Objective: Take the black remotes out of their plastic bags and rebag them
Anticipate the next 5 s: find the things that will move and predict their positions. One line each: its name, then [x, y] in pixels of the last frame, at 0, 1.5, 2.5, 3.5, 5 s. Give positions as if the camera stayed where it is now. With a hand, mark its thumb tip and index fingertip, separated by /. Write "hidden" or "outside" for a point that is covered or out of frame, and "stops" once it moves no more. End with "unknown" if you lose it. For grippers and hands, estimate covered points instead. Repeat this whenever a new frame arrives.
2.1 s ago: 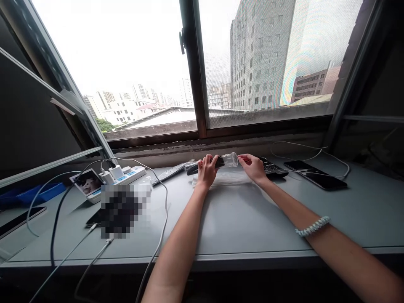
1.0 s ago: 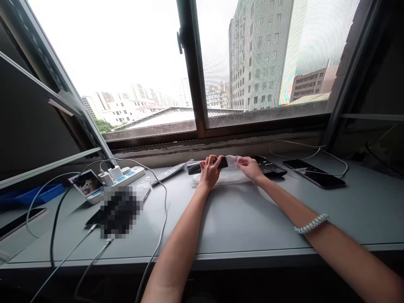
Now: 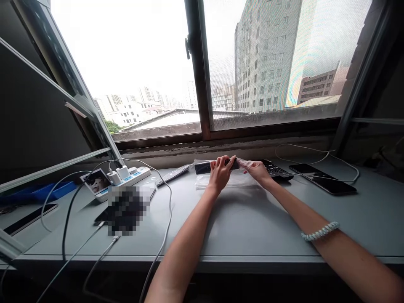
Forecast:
black remote control: [217, 166] [264, 161] [254, 163] [257, 166] [257, 164]
clear plastic bag: [221, 166] [220, 168] [228, 178] [226, 179] [224, 180]
left hand: [230, 169]/[235, 157] [225, 171]/[224, 163] [241, 183]/[236, 180] [231, 176]/[232, 177] [234, 177]/[226, 171]
right hand: [238, 162]/[239, 165] [287, 153]/[282, 155] [252, 166]/[256, 163] [248, 171]/[252, 163] [241, 178]/[239, 176]

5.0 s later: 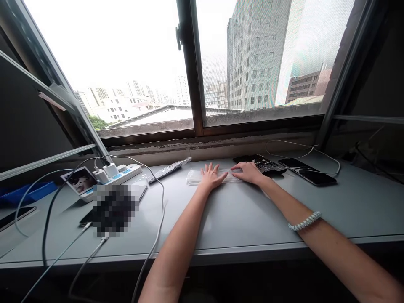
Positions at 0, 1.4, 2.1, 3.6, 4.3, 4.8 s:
clear plastic bag: [217, 176] [213, 178] [213, 178] [213, 181] [210, 179] [208, 178]
left hand: [226, 173]/[218, 167] [185, 163]/[187, 159] unknown
right hand: [233, 173]/[231, 171] [229, 182]/[228, 175] [232, 176]/[225, 172] [224, 178]/[222, 177] [228, 177]/[225, 178] [228, 183]/[220, 181]

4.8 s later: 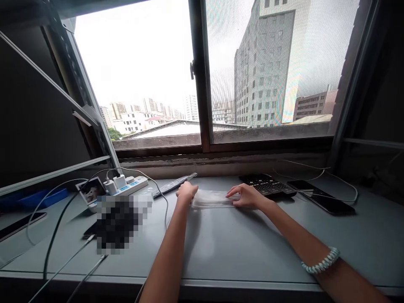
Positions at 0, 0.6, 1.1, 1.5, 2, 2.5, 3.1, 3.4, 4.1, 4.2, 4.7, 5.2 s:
black remote control: [170, 187] [170, 187] [170, 187] [170, 187] [166, 187] [195, 180] [214, 189] [214, 190] [220, 191] [221, 190] [220, 189] [229, 182]
clear plastic bag: [175, 184] [175, 184] [175, 184] [175, 184] [172, 185] [200, 177] [220, 187] [222, 186] [225, 190] [226, 189] [224, 188] [227, 182]
left hand: [195, 190]/[195, 194] [199, 191]/[196, 194] [220, 191]/[217, 193] [219, 187]/[216, 193] [187, 181]/[180, 175] [207, 175]/[203, 168] [231, 188]/[228, 178] [232, 190]/[227, 179] [234, 194]/[235, 181] [236, 193]/[236, 180] [234, 192]/[236, 177] [229, 190]/[227, 179]
right hand: [235, 202]/[226, 200] [231, 203]/[227, 203] [230, 204]/[228, 204] [226, 202]/[225, 200] [224, 200]/[224, 201] [227, 191]/[226, 189] [241, 176]/[241, 178] [248, 174]/[241, 179] [242, 180]/[242, 188] [243, 180]/[242, 186] [242, 184]/[238, 186] [249, 176]/[247, 180]

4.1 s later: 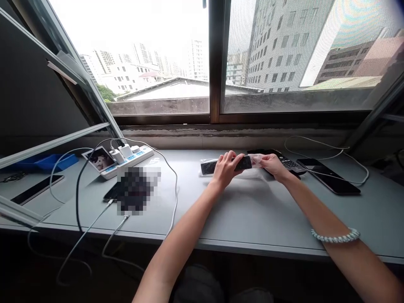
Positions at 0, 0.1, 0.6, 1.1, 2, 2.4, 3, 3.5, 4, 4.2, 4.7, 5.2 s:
black remote control: [226, 165] [227, 164] [226, 163] [235, 157] [274, 148] [269, 152] [246, 165] stops
clear plastic bag: [231, 164] [232, 163] [231, 162] [233, 157] [234, 172] [232, 169] [201, 160] [189, 160] [193, 162] [193, 161] [208, 162] [215, 162]
stack of clear plastic bags: [227, 173] [227, 173] [227, 173] [227, 173] [227, 173] [227, 173] [194, 168] [181, 168] [185, 169] [184, 165] stops
left hand: [241, 169]/[243, 156] [242, 169]/[244, 156] [241, 167]/[246, 154] [236, 165]/[236, 154] [241, 169]/[239, 160] [244, 175]/[238, 165] [207, 159]/[199, 157] [198, 160]/[188, 149] [205, 159]/[197, 151] [202, 160]/[198, 153] [212, 162]/[221, 154] [230, 157]/[231, 156]
right hand: [252, 157]/[249, 164] [253, 157]/[249, 162] [252, 161]/[246, 162] [260, 153]/[257, 156] [299, 141]/[296, 138] [276, 145]/[283, 143] [251, 172]/[255, 163] [249, 173]/[253, 164] [247, 172]/[250, 167] [248, 171]/[249, 165] [251, 167]/[247, 158] [256, 166]/[245, 158]

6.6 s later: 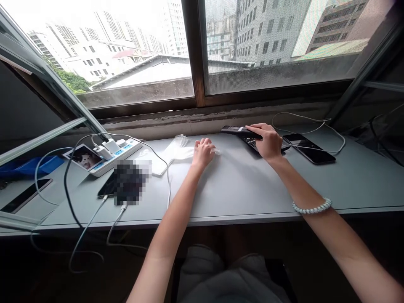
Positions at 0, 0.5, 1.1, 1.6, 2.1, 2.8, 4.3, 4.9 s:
black remote control: [243, 132] [244, 130] [236, 131] [247, 120] [241, 126] [239, 123] [241, 139] [227, 147]
left hand: [211, 150]/[216, 149] [213, 149]/[212, 151] [214, 149]/[212, 144] [209, 147]/[210, 142] [208, 148]/[212, 148] [210, 146]/[212, 148] [220, 152]/[218, 148] [223, 151]/[219, 148]
right hand: [258, 136]/[247, 127] [259, 136]/[245, 128] [256, 134]/[244, 127] [256, 125]/[260, 119] [248, 134]/[245, 126] [250, 131]/[251, 123] [257, 127]/[253, 126] [236, 141]/[234, 137]

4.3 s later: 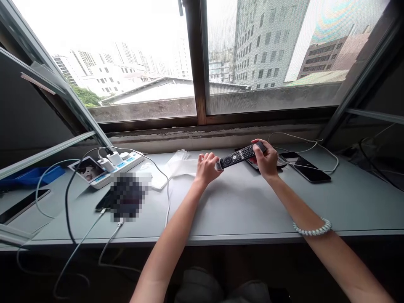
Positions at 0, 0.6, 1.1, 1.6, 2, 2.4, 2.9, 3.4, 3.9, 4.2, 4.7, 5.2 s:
black remote control: [241, 156] [228, 163] [220, 166] [227, 155] [222, 159] [217, 164] [217, 167] [213, 170] [212, 172] stops
clear plastic bag: [197, 167] [197, 170] [200, 172] [211, 163] [213, 163] [215, 165] [219, 167] [219, 169] [218, 170] stops
left hand: [220, 167]/[219, 163] [223, 166]/[220, 163] [234, 168]/[229, 157] [224, 163]/[217, 154] [225, 164]/[220, 152] [227, 168]/[225, 154] [232, 169]/[229, 154] [235, 172]/[232, 157] [234, 173]/[235, 161] [230, 169]/[231, 166] [230, 169]/[233, 168] [232, 172]/[224, 168]
right hand: [255, 146]/[251, 144] [236, 158]/[234, 154] [231, 159]/[226, 156] [251, 146]/[241, 146] [244, 152]/[239, 146] [238, 158]/[233, 156] [236, 161]/[234, 164] [234, 166]/[232, 165] [233, 167]/[233, 164] [238, 159]/[237, 156] [234, 160]/[232, 162] [239, 163]/[235, 159]

